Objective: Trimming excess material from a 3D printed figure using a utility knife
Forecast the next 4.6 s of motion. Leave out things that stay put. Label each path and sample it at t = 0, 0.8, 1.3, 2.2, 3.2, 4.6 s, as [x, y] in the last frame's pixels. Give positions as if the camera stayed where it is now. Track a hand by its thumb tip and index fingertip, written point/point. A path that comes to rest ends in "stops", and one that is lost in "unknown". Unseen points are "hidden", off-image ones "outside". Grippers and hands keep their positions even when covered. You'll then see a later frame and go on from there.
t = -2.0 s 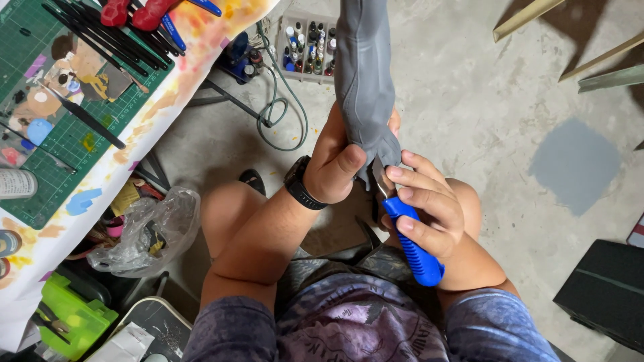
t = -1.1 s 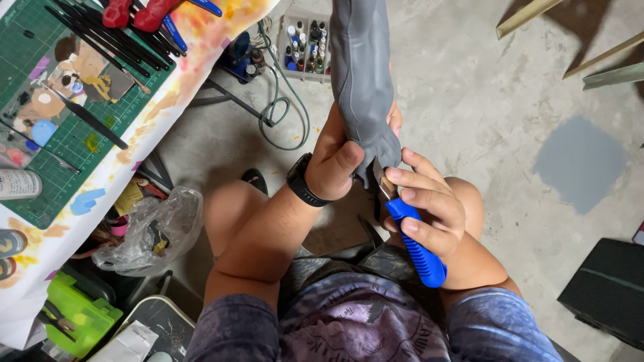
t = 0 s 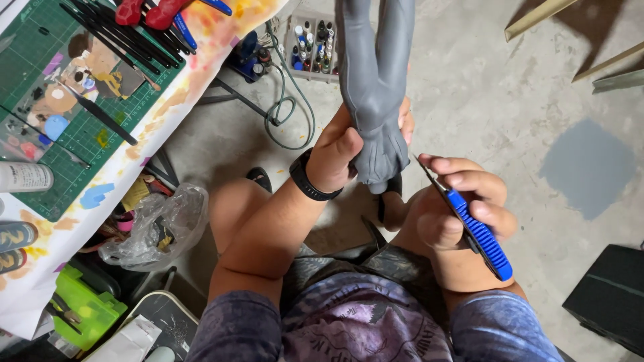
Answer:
gray 3D printed human figure: [374, 99] [370, 98] [373, 94] [402, 98] [408, 93] [367, 134]
blue utility knife: [469, 221] [404, 221] [402, 212] [480, 177] [469, 164] [494, 162]
left hand: [357, 135]/[396, 94] [360, 130]/[379, 88] [363, 132]/[381, 95] [378, 118]/[405, 89] [383, 109]/[409, 92] [415, 165]/[377, 113]
right hand: [452, 229]/[477, 214] [386, 213]/[394, 221] [384, 202]/[388, 209] [470, 178]/[481, 156] [449, 167]/[458, 144] [487, 163]/[482, 144]

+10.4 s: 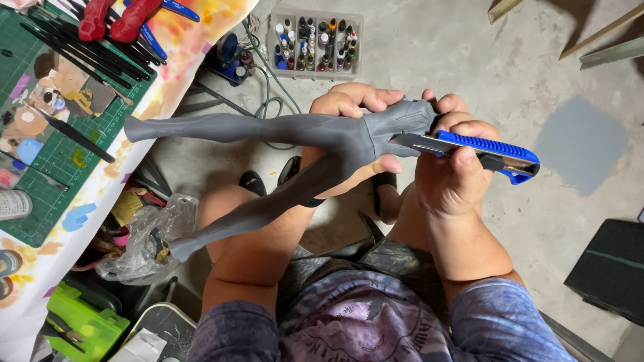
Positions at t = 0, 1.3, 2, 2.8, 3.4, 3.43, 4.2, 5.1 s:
gray 3D printed human figure: [344, 140] [338, 151] [339, 164] [338, 160] [342, 160] [341, 160] [342, 152] [342, 149]
blue utility knife: [468, 152] [470, 189] [415, 215] [426, 218] [429, 216] [429, 216] [424, 211] [424, 211]
left hand: [396, 169]/[356, 123] [374, 179]/[351, 122] [380, 196]/[345, 136] [375, 192]/[346, 130] [377, 194]/[352, 129] [376, 193]/[352, 129] [373, 191]/[353, 121] [373, 188]/[353, 119]
right hand: [466, 153]/[454, 140] [459, 192]/[471, 173] [408, 208]/[406, 215] [418, 209]/[414, 211] [421, 210]/[418, 210] [420, 208]/[417, 209] [416, 201]/[410, 203] [417, 204]/[410, 207]

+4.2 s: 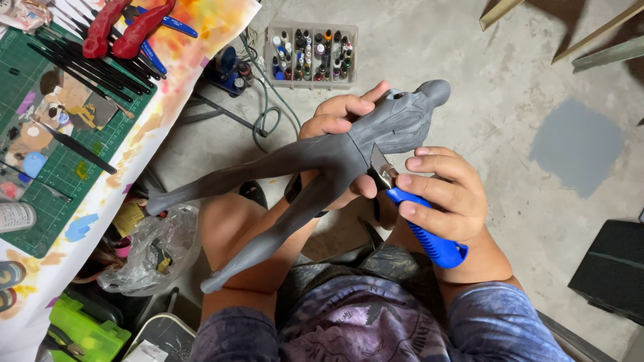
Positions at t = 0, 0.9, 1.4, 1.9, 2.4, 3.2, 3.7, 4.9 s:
gray 3D printed human figure: [336, 158] [336, 155] [336, 155] [336, 153] [345, 169] [384, 135] [370, 144] [352, 140]
blue utility knife: [418, 213] [418, 213] [418, 211] [481, 186] [479, 162] [475, 121] [461, 127] [486, 117]
left hand: [367, 195]/[346, 128] [366, 192]/[345, 126] [365, 191]/[347, 127] [368, 189]/[347, 125] [385, 177]/[359, 141] [392, 144]/[391, 103] [368, 156]/[387, 106] [347, 145]/[366, 105]
right hand: [410, 204]/[405, 206] [411, 207]/[404, 210] [411, 206]/[407, 205] [473, 191]/[485, 169] [481, 167]/[477, 145] [472, 113]/[474, 98] [456, 122]/[460, 106] [469, 120]/[466, 104]

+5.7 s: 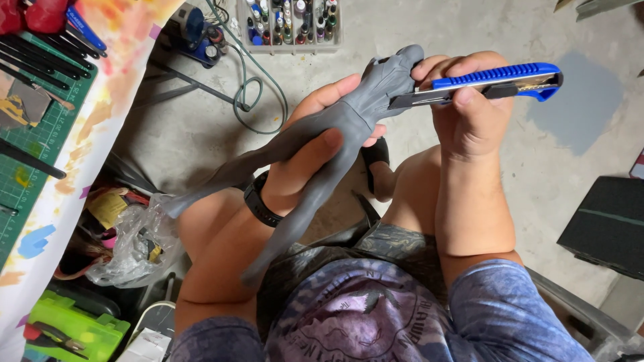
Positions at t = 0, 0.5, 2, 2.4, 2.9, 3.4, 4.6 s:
gray 3D printed human figure: [340, 125] [340, 117] [339, 117] [339, 117] [338, 113] [336, 114] [327, 114]
blue utility knife: [481, 86] [466, 82] [470, 79] [462, 82] [466, 81] [458, 85] [474, 93]
left hand: [337, 134]/[353, 80] [334, 128]/[348, 72] [335, 127]/[351, 72] [334, 128]/[351, 75] [332, 124]/[347, 72] [330, 124]/[347, 71] [312, 111]/[342, 67]
right hand: [459, 92]/[454, 75] [456, 81]/[450, 69] [450, 78]/[445, 66] [441, 83]/[437, 68] [451, 78]/[446, 66] [441, 85]/[437, 70] [459, 92]/[459, 74]

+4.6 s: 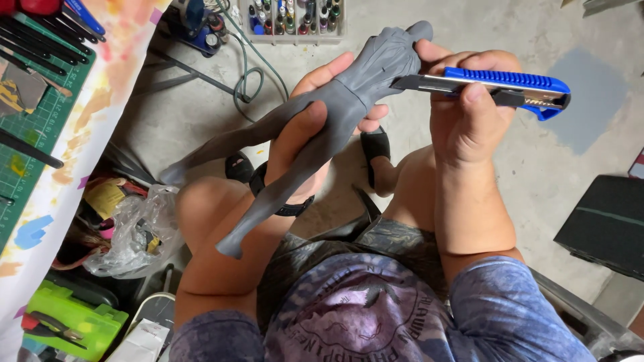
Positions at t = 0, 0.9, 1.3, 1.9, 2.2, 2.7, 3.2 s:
gray 3D printed human figure: [333, 107] [335, 107] [336, 108] [323, 118] [317, 126] stops
blue utility knife: [485, 88] [483, 85] [468, 86] [495, 138] [475, 183] [470, 178] [467, 178]
left hand: [319, 103]/[349, 58] [325, 113]/[350, 60] [329, 114]/[349, 63] [312, 117]/[354, 74] [302, 121]/[356, 86] [302, 118]/[359, 88] [305, 122]/[363, 93]
right hand: [470, 86]/[470, 68] [465, 85]/[464, 66] [451, 85]/[450, 67] [471, 149]/[488, 127] [446, 190]/[456, 182] [444, 186]/[452, 178] [439, 187]/[448, 176]

